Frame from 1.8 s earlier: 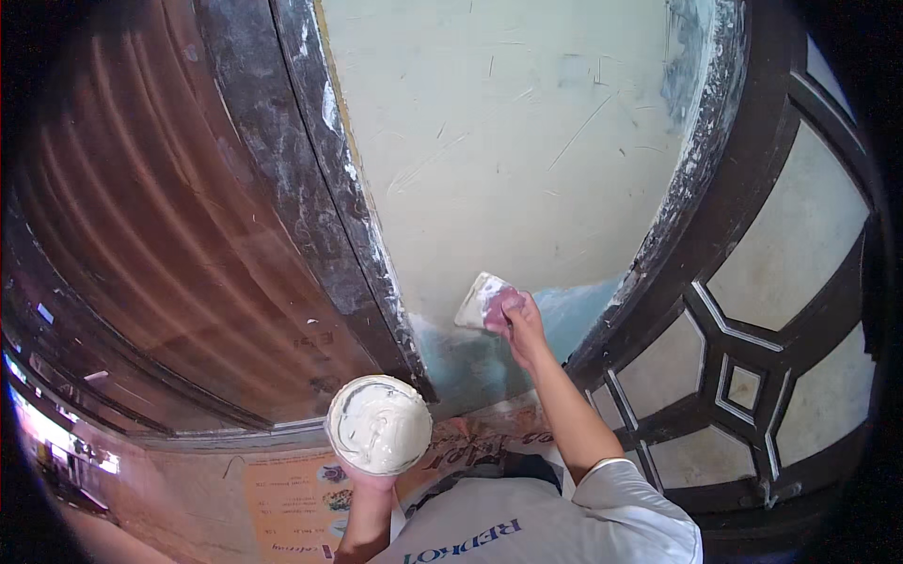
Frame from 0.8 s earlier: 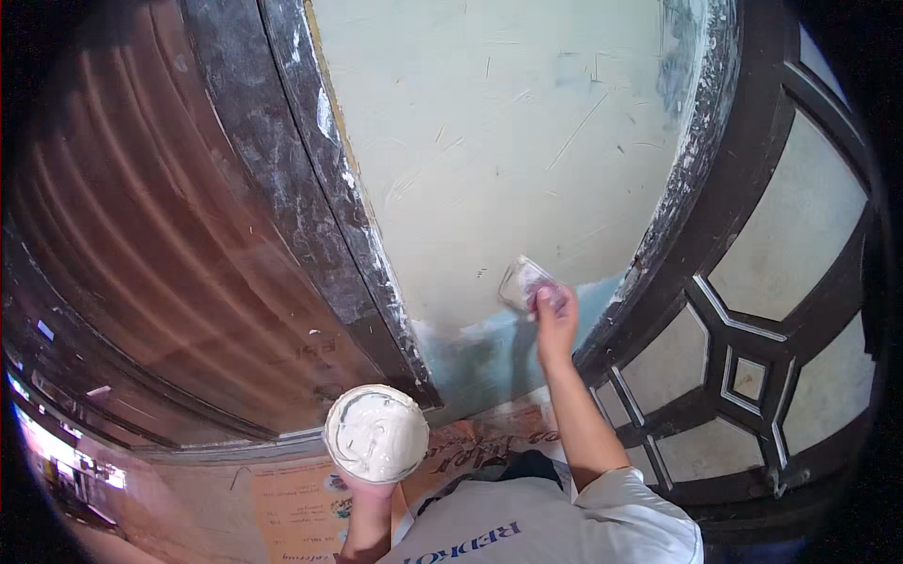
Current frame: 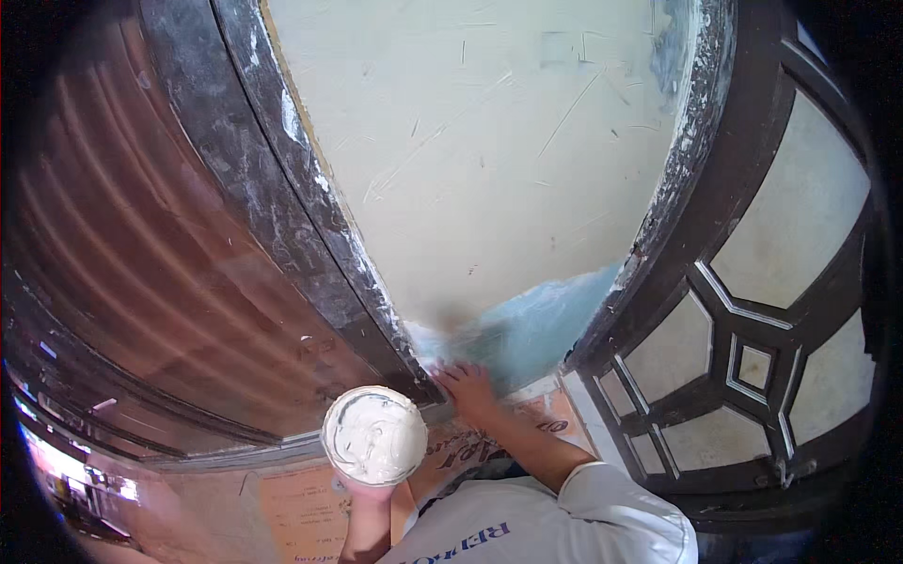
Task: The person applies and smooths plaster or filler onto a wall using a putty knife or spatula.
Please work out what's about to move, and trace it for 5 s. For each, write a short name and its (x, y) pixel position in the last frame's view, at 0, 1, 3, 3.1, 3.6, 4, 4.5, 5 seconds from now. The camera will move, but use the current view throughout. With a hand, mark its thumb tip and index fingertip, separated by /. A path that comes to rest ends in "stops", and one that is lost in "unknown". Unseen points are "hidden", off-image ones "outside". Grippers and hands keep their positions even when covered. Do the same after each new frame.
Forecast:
round tub of white putty: (374, 436) (393, 435) (434, 417) (426, 416) (415, 419) (393, 431) (380, 447) (403, 428)
pink putty scraper: (449, 374) (524, 235) (606, 130) (519, 270) (473, 249) (527, 215) (462, 366) (499, 250)
left hand: (330, 434)/(353, 404) (343, 435)/(372, 403) (383, 420)/(413, 381) (377, 421)/(405, 383) (368, 418)/(395, 384) (348, 432)/(373, 396) (336, 450)/(354, 415) (356, 430)/(383, 393)
right hand: (448, 383)/(441, 368) (505, 278)/(503, 256) (604, 169)/(602, 140) (530, 287)/(519, 269) (476, 289)/(465, 269) (524, 264)/(514, 228) (474, 371)/(453, 361) (490, 286)/(484, 268)

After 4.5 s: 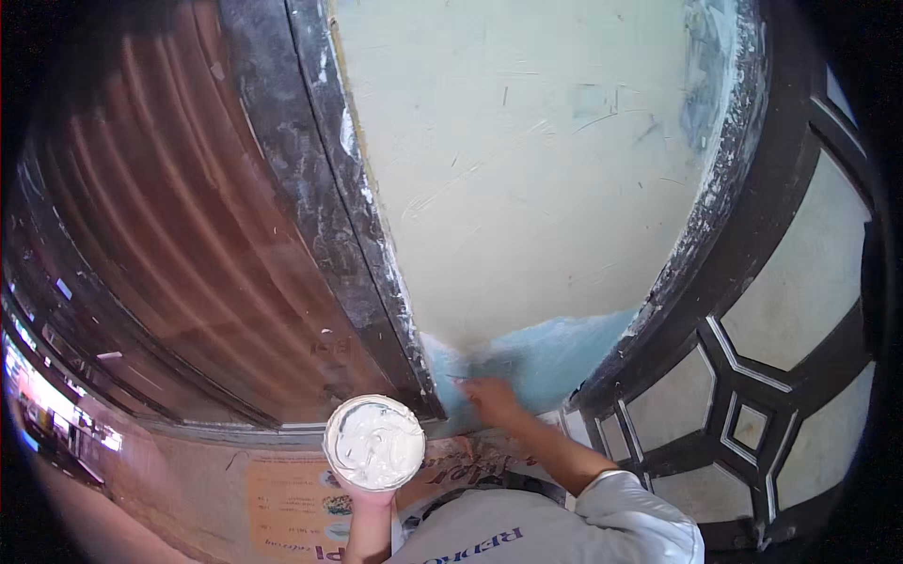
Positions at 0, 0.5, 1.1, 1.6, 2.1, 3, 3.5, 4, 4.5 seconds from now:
round tub of white putty: (374, 444) (399, 430) (425, 426) (491, 390) (514, 385) (495, 395) (439, 408) (430, 406) (419, 406)
pink putty scraper: (466, 385) (516, 281) (528, 327) (542, 345) (591, 320) (588, 128) (523, 362) (556, 302) (587, 151)
left hand: (332, 439)/(356, 410) (355, 423)/(386, 394) (377, 420)/(411, 388) (441, 381)/(479, 349) (463, 383)/(499, 348) (445, 391)/(481, 354) (389, 398)/(427, 369) (378, 394)/(419, 368) (371, 391)/(406, 368)
right hand: (476, 392)/(458, 379) (503, 313)/(500, 295) (537, 332)/(532, 326) (556, 355)/(550, 340) (608, 328)/(597, 314) (594, 173)/(579, 147) (529, 373)/(516, 356) (549, 324)/(545, 306) (586, 210)/(572, 173)

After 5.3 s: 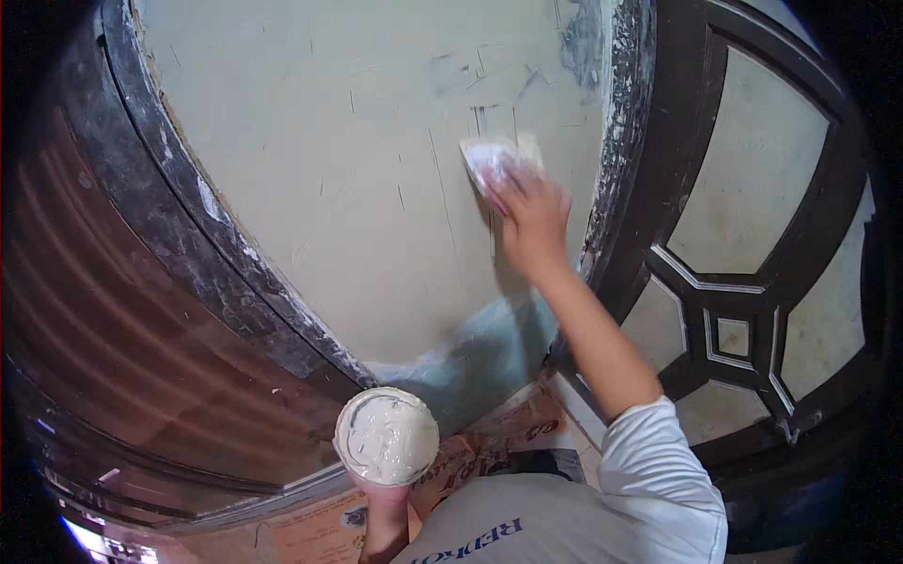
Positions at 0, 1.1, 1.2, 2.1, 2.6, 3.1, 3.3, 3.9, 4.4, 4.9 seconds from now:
round tub of white putty: (387, 437) (411, 424) (416, 420) (422, 422) (406, 431) (395, 435) (395, 436) (379, 428) (378, 406) (370, 430)
pink putty scraper: (501, 166) (526, 339) (533, 289) (504, 335) (468, 128) (476, 224) (412, 144) (490, 347) (440, 390) (401, 380)
left hand: (343, 437)/(364, 409) (365, 428)/(388, 394) (366, 423)/(393, 389) (369, 423)/(399, 387) (357, 430)/(386, 397) (346, 435)/(370, 406) (346, 436)/(369, 404) (323, 436)/(349, 399) (318, 416)/(348, 373) (312, 439)/(345, 393)
right hand: (512, 215)/(495, 186) (532, 351)/(517, 335) (544, 316)/(532, 293) (512, 354)/(492, 337) (465, 168)/(451, 138) (482, 272)/(456, 247) (424, 206)/(397, 175) (498, 349)/(493, 334) (440, 370)/(420, 346) (405, 361)/(379, 333)

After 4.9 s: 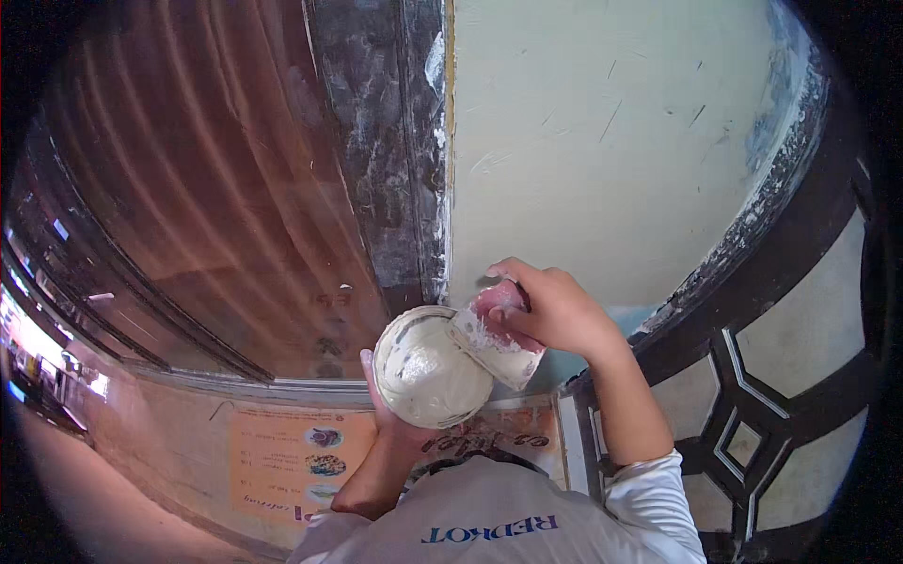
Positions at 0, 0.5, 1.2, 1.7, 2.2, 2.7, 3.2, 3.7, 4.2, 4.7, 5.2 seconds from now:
round tub of white putty: (432, 367) (451, 367) (499, 354) (504, 356) (502, 357) (499, 358) (501, 361) (497, 367) (501, 366) (501, 364) (508, 362)
pink putty scraper: (497, 333) (539, 330) (706, 174) (702, 122) (732, 113) (705, 122) (721, 142) (692, 140) (705, 78) (733, 153) (587, 322)
left hand: (366, 350)/(426, 320) (382, 348)/(439, 317) (434, 341)/(479, 304) (444, 344)/(485, 304) (436, 339)/(485, 302) (435, 338)/(484, 304) (442, 338)/(491, 309) (440, 343)/(484, 319) (442, 347)/(490, 319) (443, 349)/(488, 314) (443, 343)/(504, 311)
right hand: (510, 316)/(498, 278) (560, 329)/(556, 298) (712, 172)/(723, 159) (716, 115)/(736, 110) (737, 110)/(755, 110) (714, 117)/(734, 116) (729, 132)/(746, 139) (694, 135)/(715, 135) (695, 75)/(719, 78) (744, 147)/(754, 145) (589, 316)/(601, 281)

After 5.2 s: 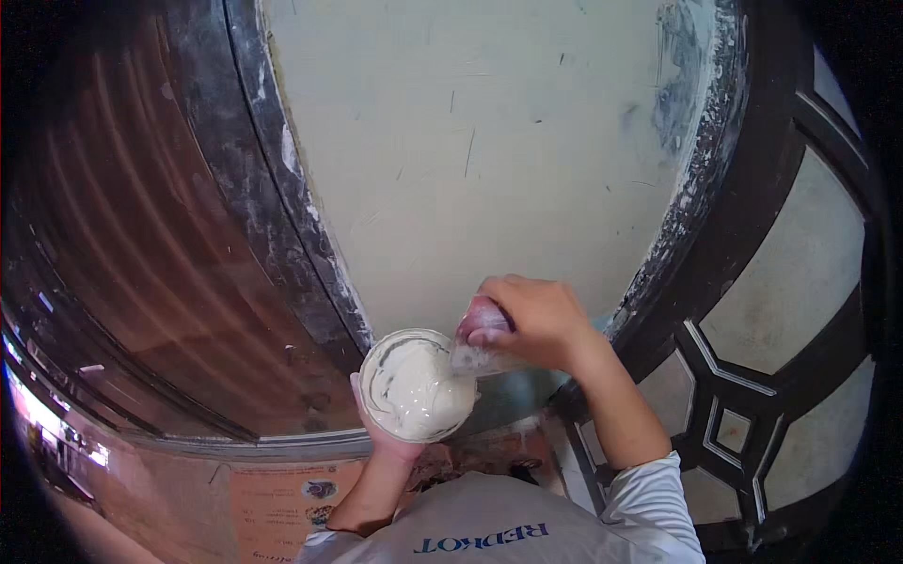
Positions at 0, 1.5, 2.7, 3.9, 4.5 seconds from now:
round tub of white putty: (418, 386) (445, 389) (498, 376) (491, 381) (518, 381)
pink putty scraper: (480, 343) (588, 306) (607, 256) (585, 254) (612, 247)
left hand: (355, 372)/(409, 340) (388, 362)/(436, 341) (443, 360)/(481, 331) (438, 360)/(478, 337) (467, 362)/(501, 339)
right hand: (479, 337)/(492, 302) (589, 302)/(603, 299) (617, 253)/(630, 247) (608, 255)/(614, 253) (630, 257)/(628, 249)

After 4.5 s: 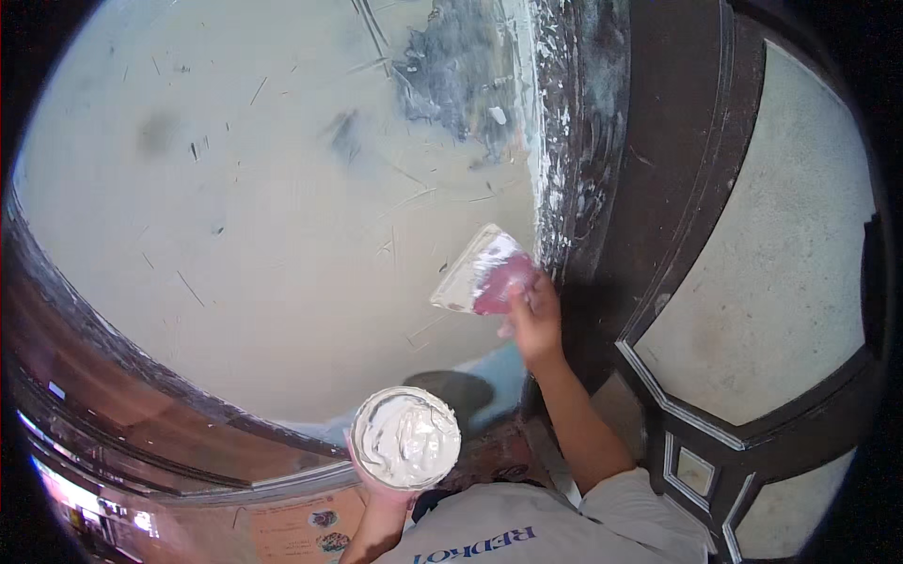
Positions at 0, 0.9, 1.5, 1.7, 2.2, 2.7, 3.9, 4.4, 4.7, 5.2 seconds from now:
round tub of white putty: (405, 439) (406, 443) (407, 439) (405, 438) (383, 440) (370, 445) (396, 440) (394, 452) (370, 465) (339, 488)
pink putty scraper: (487, 275) (493, 295) (448, 318) (454, 339) (500, 296) (488, 326) (491, 328) (448, 335) (488, 369) (484, 353)
left hand: (347, 431)/(384, 400) (354, 433)/(385, 404) (375, 431)/(388, 401) (362, 428)/(388, 401) (342, 428)/(369, 403) (322, 433)/(357, 409) (347, 430)/(381, 405) (349, 441)/(377, 417) (321, 453)/(354, 429) (300, 476)/(324, 457)
right hand: (512, 281)/(513, 268) (511, 303)/(512, 297) (470, 318)/(479, 309) (472, 332)/(483, 320) (517, 302)/(527, 294) (502, 329)/(509, 316) (506, 336)/(506, 332) (465, 340)/(472, 329) (490, 369)/(499, 365) (482, 360)/(486, 357)

